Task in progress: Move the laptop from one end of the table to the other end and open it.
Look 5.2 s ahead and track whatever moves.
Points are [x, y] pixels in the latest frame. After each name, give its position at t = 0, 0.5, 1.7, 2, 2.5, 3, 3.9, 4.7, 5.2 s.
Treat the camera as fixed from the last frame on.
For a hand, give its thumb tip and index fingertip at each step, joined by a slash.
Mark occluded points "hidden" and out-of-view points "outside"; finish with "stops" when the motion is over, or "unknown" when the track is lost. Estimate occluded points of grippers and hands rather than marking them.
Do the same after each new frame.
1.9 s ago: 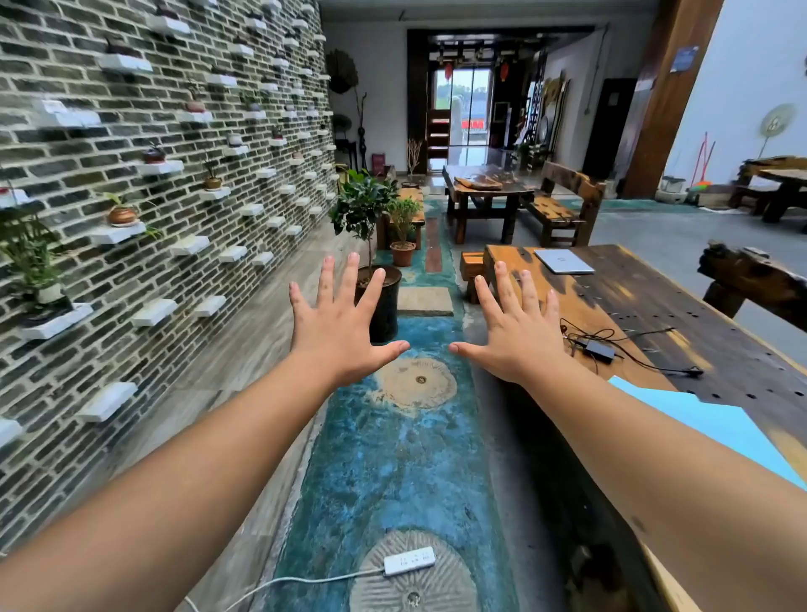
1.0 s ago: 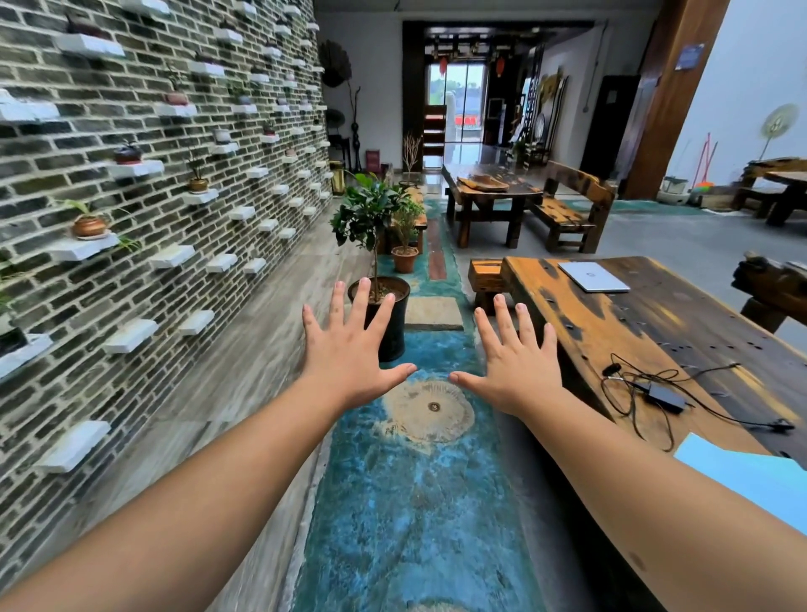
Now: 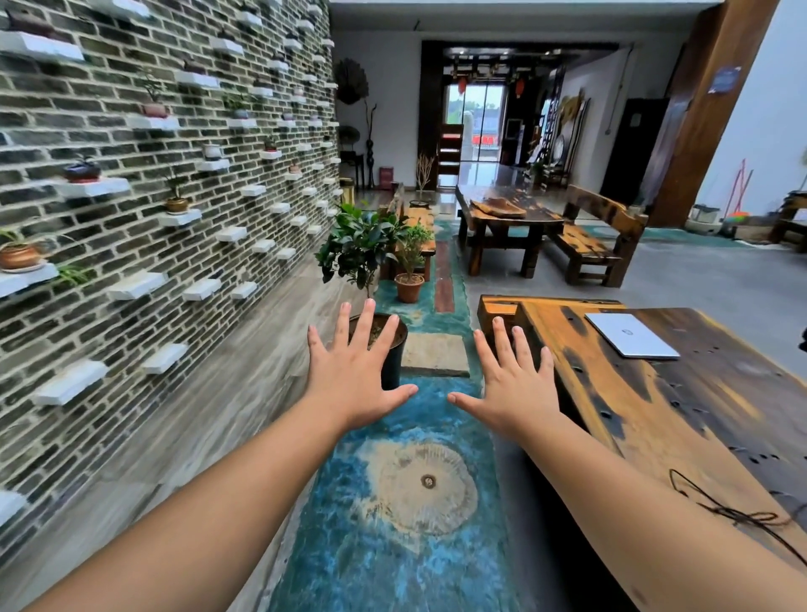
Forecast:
left hand: [418, 383]/[393, 311] [384, 294]/[373, 249] [414, 250]/[405, 225] [415, 245]/[407, 223] [423, 240]/[423, 223] [480, 247]/[489, 233] [566, 270]/[583, 259] [594, 285]/[608, 284] [607, 302]/[613, 303]
right hand: [446, 390]/[479, 327] [408, 302]/[438, 264] [426, 252]/[443, 233] [426, 249]/[442, 231] [431, 242]/[450, 229] [487, 255]/[514, 250] [572, 282]/[606, 285] [597, 298]/[628, 306] [620, 321]/[648, 333]

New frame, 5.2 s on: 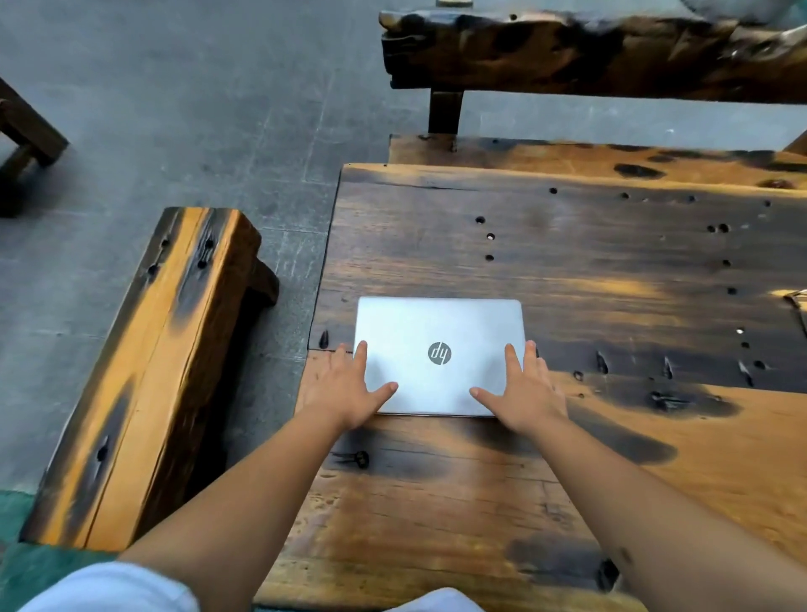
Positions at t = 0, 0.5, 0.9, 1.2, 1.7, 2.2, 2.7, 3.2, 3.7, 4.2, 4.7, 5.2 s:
silver HP laptop: [439, 355] [439, 353] [439, 355] [437, 367] [429, 437] [438, 553] outside outside outside outside outside outside
left hand: [395, 380]/[361, 339] [391, 343]/[357, 341] [386, 334]/[348, 347] [380, 346]/[364, 357] [360, 421]/[337, 414] [356, 518]/[338, 505] outside outside outside outside outside outside
right hand: [470, 387]/[509, 343] [478, 353]/[527, 342] [489, 336]/[521, 352] [490, 348]/[504, 360] [501, 421]/[509, 426] [532, 560]/[540, 558] outside outside outside outside outside outside

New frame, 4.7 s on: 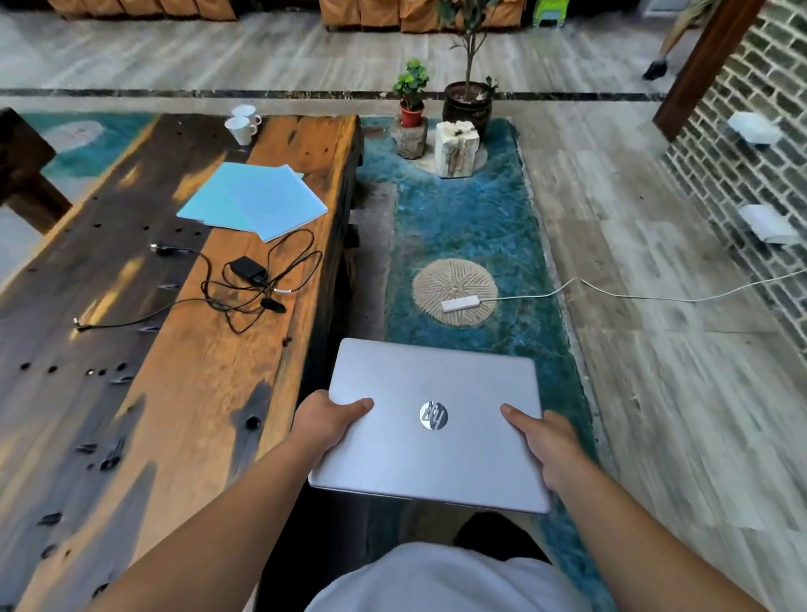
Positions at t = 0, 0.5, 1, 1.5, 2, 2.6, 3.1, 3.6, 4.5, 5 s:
silver HP laptop: [434, 419] [398, 329] [287, 327] [188, 382] [150, 385] [141, 391] [142, 394] [143, 395] [130, 391] [128, 390]
left hand: [373, 401]/[355, 410] [345, 329]/[335, 345] [246, 367]/[246, 391] [147, 433]/[158, 461] [113, 433]/[123, 459] [104, 438]/[113, 462] [110, 442]/[103, 481] [112, 445]/[106, 482] [136, 461]/[140, 473] [135, 474]/[141, 474]
right hand: [498, 407]/[514, 418] [445, 305]/[456, 313] [300, 279]/[310, 280] [195, 330]/[205, 329] [155, 338]/[171, 337] [147, 349]/[170, 345] [152, 352]/[177, 336] [161, 354]/[178, 337] [196, 359]/[192, 336] [177, 392]/[167, 399]

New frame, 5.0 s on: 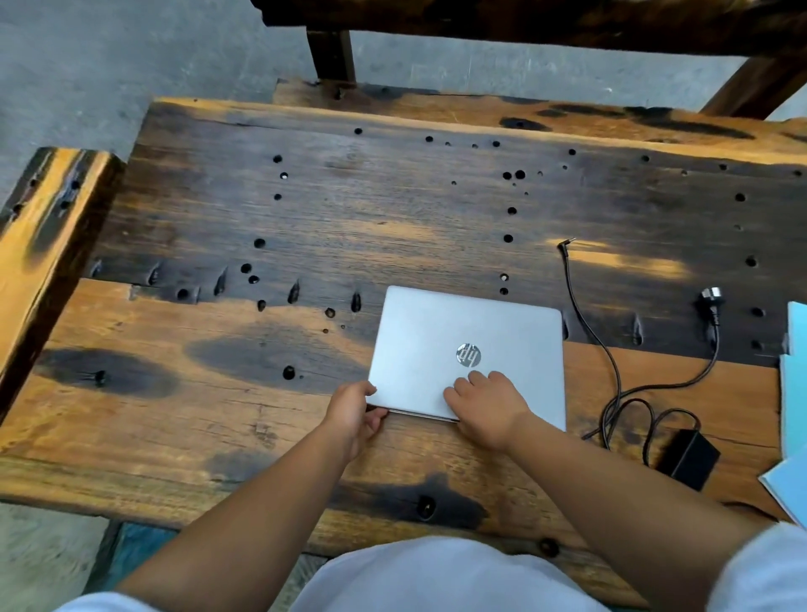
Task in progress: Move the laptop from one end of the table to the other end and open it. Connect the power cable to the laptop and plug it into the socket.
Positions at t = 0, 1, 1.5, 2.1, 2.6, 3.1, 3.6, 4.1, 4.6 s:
silver HP laptop: [467, 358] [468, 357] [464, 358] [469, 321] [470, 314] stops
left hand: [372, 393]/[376, 389] [414, 413]/[413, 423] [415, 405]/[415, 429] [416, 408]/[415, 430] [415, 410]/[415, 432] [419, 403]/[410, 406] [455, 441]/[429, 354] [500, 473]/[478, 376] [600, 459]/[563, 370]
right hand: [466, 411]/[458, 395] [467, 410]/[470, 409] [484, 362]/[491, 356] [495, 214]/[507, 214] [490, 186]/[503, 183] [496, 266]/[513, 227] [490, 470]/[553, 395] [517, 495]/[593, 419] [612, 483]/[663, 406]

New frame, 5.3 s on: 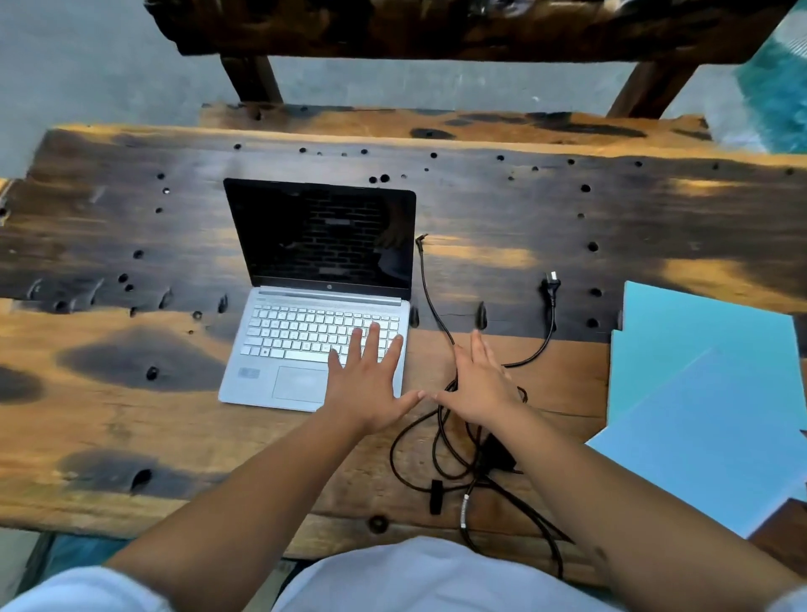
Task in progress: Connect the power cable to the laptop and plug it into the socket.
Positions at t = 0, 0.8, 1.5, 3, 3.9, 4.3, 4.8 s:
black power cable with adapter: [485, 454] [480, 431] [479, 438] [461, 451] [461, 457] [456, 461] [449, 465]
left hand: [423, 388]/[396, 331] [426, 316]/[419, 310] [438, 365]/[437, 382] [398, 328]/[396, 310] stops
right hand: [429, 393]/[456, 340] [442, 325]/[444, 327] [434, 318]/[449, 306] [415, 305]/[425, 289] [417, 308]/[418, 312] stops

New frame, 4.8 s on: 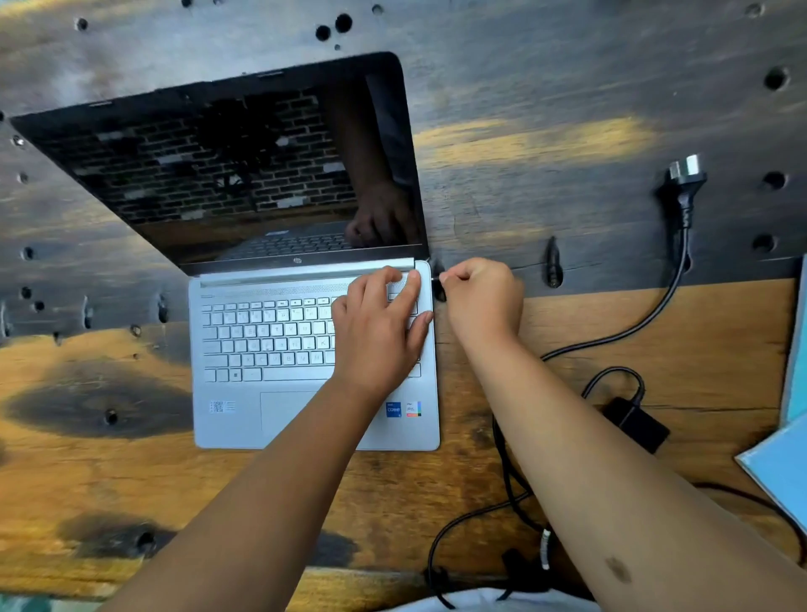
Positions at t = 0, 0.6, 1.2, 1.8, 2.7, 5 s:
black power cable with adapter: [520, 480] [550, 467] [604, 452] [604, 452] [568, 430] hidden
left hand: [423, 312]/[409, 278] [425, 314]/[412, 279] [551, 362]/[495, 260] [790, 475]/[713, 314] [712, 248]/[668, 237] unknown
right hand: [446, 272]/[442, 279] [442, 301]/[444, 275] [562, 355]/[638, 248] [747, 457]/outside [725, 210]/[722, 195] unknown

